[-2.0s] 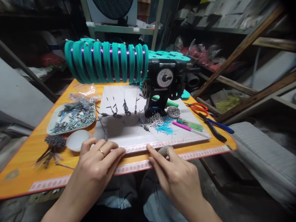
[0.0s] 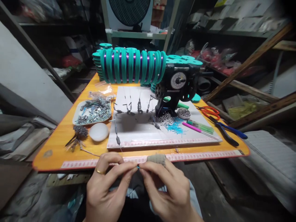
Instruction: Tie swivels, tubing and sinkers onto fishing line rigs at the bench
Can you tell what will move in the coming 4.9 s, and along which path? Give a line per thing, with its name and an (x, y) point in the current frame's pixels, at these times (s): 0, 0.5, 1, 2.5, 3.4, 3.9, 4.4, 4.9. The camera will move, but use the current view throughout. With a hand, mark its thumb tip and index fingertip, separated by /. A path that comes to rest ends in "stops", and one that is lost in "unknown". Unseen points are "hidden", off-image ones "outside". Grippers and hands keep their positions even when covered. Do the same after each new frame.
fishing line rig with grey sinker: (118, 140) (121, 139) (124, 138) (121, 143) (138, 136) (130, 136) (136, 132) (133, 135)
small metal swivel: (138, 166) (135, 174) (130, 171) hidden (160, 167) (142, 158) (147, 161) (148, 165)
thin pink thread: hidden hidden hidden hidden (163, 131) (160, 110) (160, 117) (157, 131)
left hand: (128, 168)/(135, 167) (131, 173)/(122, 167) (124, 177)/(123, 176) unknown
right hand: (146, 170)/(141, 168) (142, 179)/(136, 180) (138, 169)/(126, 168) (191, 175)/(182, 170) (181, 166)/(169, 156) (148, 149)/(139, 153) (157, 147)/(148, 146) (162, 172)/(149, 172)

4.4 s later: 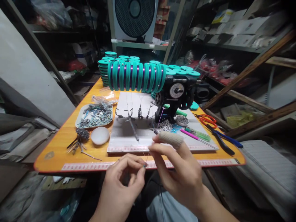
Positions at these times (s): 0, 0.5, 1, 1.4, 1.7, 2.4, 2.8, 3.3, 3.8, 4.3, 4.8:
fishing line rig with grey sinker: (136, 137) (133, 140) (134, 142) (140, 130) (140, 140) (143, 145) (142, 145) (140, 135) (144, 143) (149, 144) (147, 142)
small metal swivel: (145, 165) (146, 170) (149, 170) (151, 171) (153, 171) (164, 176) (163, 179) (158, 176) (152, 173) (153, 174) hidden
thin pink thread: (159, 123) (156, 136) (160, 121) (166, 118) (158, 137) (166, 139) (167, 139) (163, 122) (163, 128) (164, 131) (164, 123)
left hand: (141, 166)/(142, 173) (144, 169)/(145, 176) (136, 172)/(145, 172) (147, 172)/(153, 179) (155, 172)/(152, 178) (167, 179)/(166, 182) (161, 181)/(161, 190) (141, 176)/(150, 181) (153, 172)/(146, 182) (152, 172)/(149, 182) (150, 176)/(152, 185)
right hand: (155, 153)/(147, 151) (160, 176)/(147, 176) (146, 156)/(134, 161) (150, 151)/(142, 154) (159, 176)/(157, 180) (178, 185)/(169, 180) (185, 200)/(172, 198) (151, 159)/(142, 164) (159, 177)/(153, 183) (154, 180)/(153, 182) (156, 161)/(147, 160)

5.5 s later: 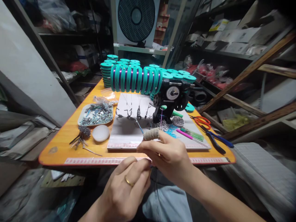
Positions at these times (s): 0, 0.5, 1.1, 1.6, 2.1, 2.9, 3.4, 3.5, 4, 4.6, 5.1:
fishing line rig with grey sinker: (142, 130) (144, 140) (142, 140) (146, 139) (144, 140) (142, 130) (146, 140) (148, 140) (146, 138) (149, 141) (144, 136)
thin pink thread: (161, 120) (159, 128) (159, 128) (162, 120) (159, 129) (161, 120) (161, 129) (161, 129) (161, 121) (162, 130) (161, 122)
left hand: (145, 171)/(153, 174) (150, 167)/(145, 175) (149, 168)/(146, 175) (140, 169)/(149, 173) (151, 167)/(147, 177) (145, 173)/(155, 179) (153, 169)/(147, 178) (152, 170)/(148, 178) (145, 172)/(153, 178) (155, 172)/(151, 179) (144, 172)/(150, 169)
right hand: (146, 147)/(140, 150) (147, 178)/(146, 176) (154, 170)/(148, 172) (148, 154)/(142, 159) (151, 175)/(149, 175) (145, 150)/(141, 153) (153, 178)/(154, 179) (154, 181)/(154, 178) (149, 153)/(143, 156) (153, 183)/(155, 181) (149, 153)/(141, 154)

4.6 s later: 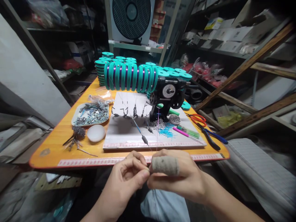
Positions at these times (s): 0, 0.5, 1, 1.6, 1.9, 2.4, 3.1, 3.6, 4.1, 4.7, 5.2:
fishing line rig with grey sinker: (145, 140) (140, 135) (138, 139) (144, 137) (141, 137) (142, 136) (142, 136) (141, 136) (139, 137) stops
small metal swivel: (149, 170) hidden hidden (146, 162) (141, 164) (143, 157) (142, 156) (139, 157) (136, 158) stops
thin pink thread: (158, 128) (156, 121) (154, 127) (157, 124) (155, 124) (155, 122) (155, 121) (153, 123) stops
left hand: (151, 171)/(147, 179) (140, 171)/(146, 169) (142, 165)/(141, 170) (140, 155)/(142, 161) (135, 147)/(136, 149) (143, 161)/(146, 160) (141, 161)/(146, 160) (138, 159)/(140, 159) (125, 166)/(132, 162) (125, 169)/(133, 163) (122, 172)/(129, 165)
right hand: (149, 183)/(150, 180) (144, 152)/(137, 154) (147, 167)/(140, 167) (153, 161)/(148, 159) (150, 162)/(145, 161) (149, 158)/(144, 155) (148, 158)/(143, 155) (146, 161)/(141, 156) (145, 162)/(140, 157) (149, 164)/(142, 160) (147, 164)/(140, 158)

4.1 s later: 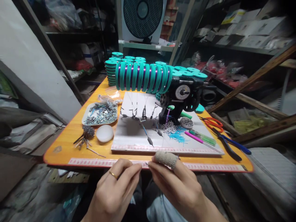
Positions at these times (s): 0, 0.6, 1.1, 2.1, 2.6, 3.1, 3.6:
fishing line rig with grey sinker: (150, 141) (150, 141) (149, 142) (152, 143) (146, 146) (138, 150) (136, 149)
small metal swivel: (146, 163) (148, 166) (147, 165) (154, 175) (146, 177) (138, 180) (130, 182)
thin pink thread: (166, 128) (166, 128) (165, 129) (167, 131) (162, 132) (156, 137) (154, 135)
left hand: (135, 172)/(141, 167) (135, 174)/(143, 170) (131, 177)/(139, 171) (152, 175)/(151, 178) (146, 174)/(145, 176) (129, 168)/(125, 166) (99, 178)/(108, 175)
right hand: (156, 170)/(150, 163) (160, 171)/(153, 167) (157, 171)/(151, 165) (164, 174)/(156, 172) (156, 181)/(149, 183) (141, 189)/(135, 190) (141, 180)/(133, 183)

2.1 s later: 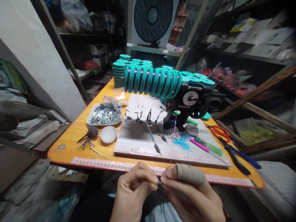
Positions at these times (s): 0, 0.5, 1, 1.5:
fishing line rig with grey sinker: (157, 149) (152, 151) (143, 155) (141, 153)
small metal swivel: (159, 183) (151, 185) (142, 187) (134, 189)
thin pink thread: (173, 137) (169, 139) (162, 142) (160, 141)
left hand: (158, 183)/(156, 186) (151, 181)/(149, 183) (133, 174)/(129, 170) (100, 180)/(110, 178)
right hand: (169, 183)/(161, 180) (161, 190)/(153, 192) (146, 197)/(139, 197) (144, 187)/(137, 190)

